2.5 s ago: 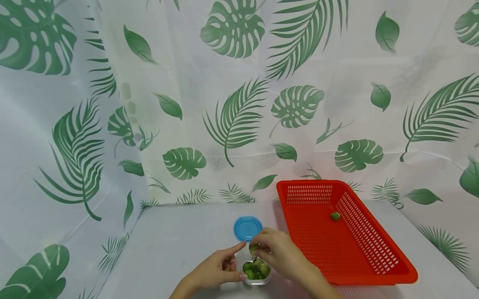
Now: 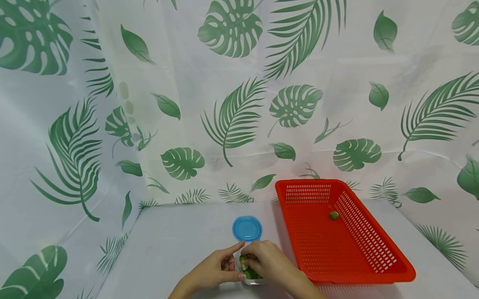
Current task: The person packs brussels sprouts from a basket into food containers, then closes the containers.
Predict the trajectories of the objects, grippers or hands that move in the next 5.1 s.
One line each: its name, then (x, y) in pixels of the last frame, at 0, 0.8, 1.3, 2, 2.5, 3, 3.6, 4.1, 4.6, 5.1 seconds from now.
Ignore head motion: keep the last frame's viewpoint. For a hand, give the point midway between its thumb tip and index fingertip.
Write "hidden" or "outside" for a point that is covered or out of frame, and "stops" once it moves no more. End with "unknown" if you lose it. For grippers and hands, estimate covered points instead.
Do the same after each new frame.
right hand: (250, 259) (250, 258) (250, 259) (250, 257) (252, 252) (256, 244) (264, 233) (273, 225) (283, 214) (293, 204)

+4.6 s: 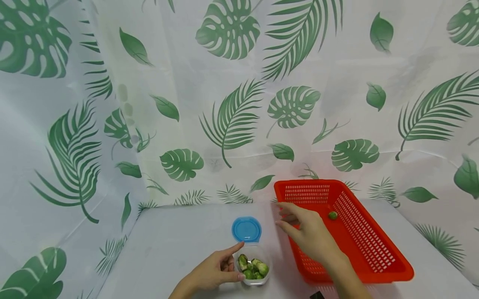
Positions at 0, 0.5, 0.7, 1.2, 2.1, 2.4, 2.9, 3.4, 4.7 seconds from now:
right hand: (282, 214) (292, 204) (293, 201) (296, 193) (306, 187) (309, 187) (313, 187) (318, 189) (328, 201)

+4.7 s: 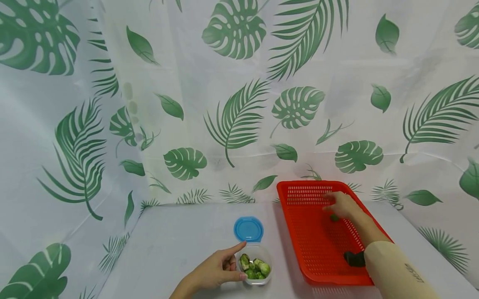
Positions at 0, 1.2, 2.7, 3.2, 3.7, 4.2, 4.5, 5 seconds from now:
brussels sprout: (335, 218) (335, 218) (334, 220) (333, 220) (331, 219) (327, 211) (323, 205) (318, 197)
right hand: (331, 202) (334, 211) (336, 220) (335, 221) (335, 220) (332, 211) (329, 206) (321, 197)

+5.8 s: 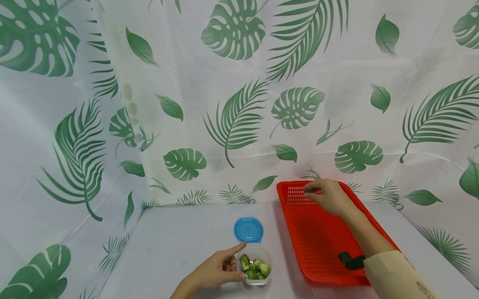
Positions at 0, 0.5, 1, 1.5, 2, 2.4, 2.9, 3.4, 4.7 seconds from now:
brussels sprout: (307, 192) (302, 191) (298, 192) (294, 197) (289, 204) (286, 209) (281, 216) (275, 227) (258, 246)
right hand: (311, 192) (306, 192) (302, 194) (298, 198) (292, 206) (290, 211) (286, 218) (277, 228) (260, 249)

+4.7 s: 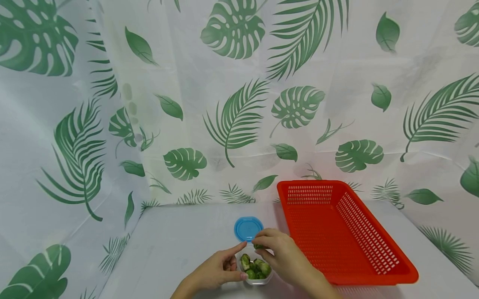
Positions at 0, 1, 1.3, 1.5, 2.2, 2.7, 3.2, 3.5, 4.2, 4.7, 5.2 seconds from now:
brussels sprout: (258, 246) (255, 254) (255, 255) stops
left hand: (255, 255) (255, 255) (255, 255) (255, 255) (255, 255) (255, 255) (255, 255) (255, 255) (255, 254) (245, 240) (241, 228)
right hand: (261, 248) (258, 256) (257, 256) (256, 256) (258, 255) (258, 257) (258, 258) (257, 254) (257, 246) (254, 234) (259, 224)

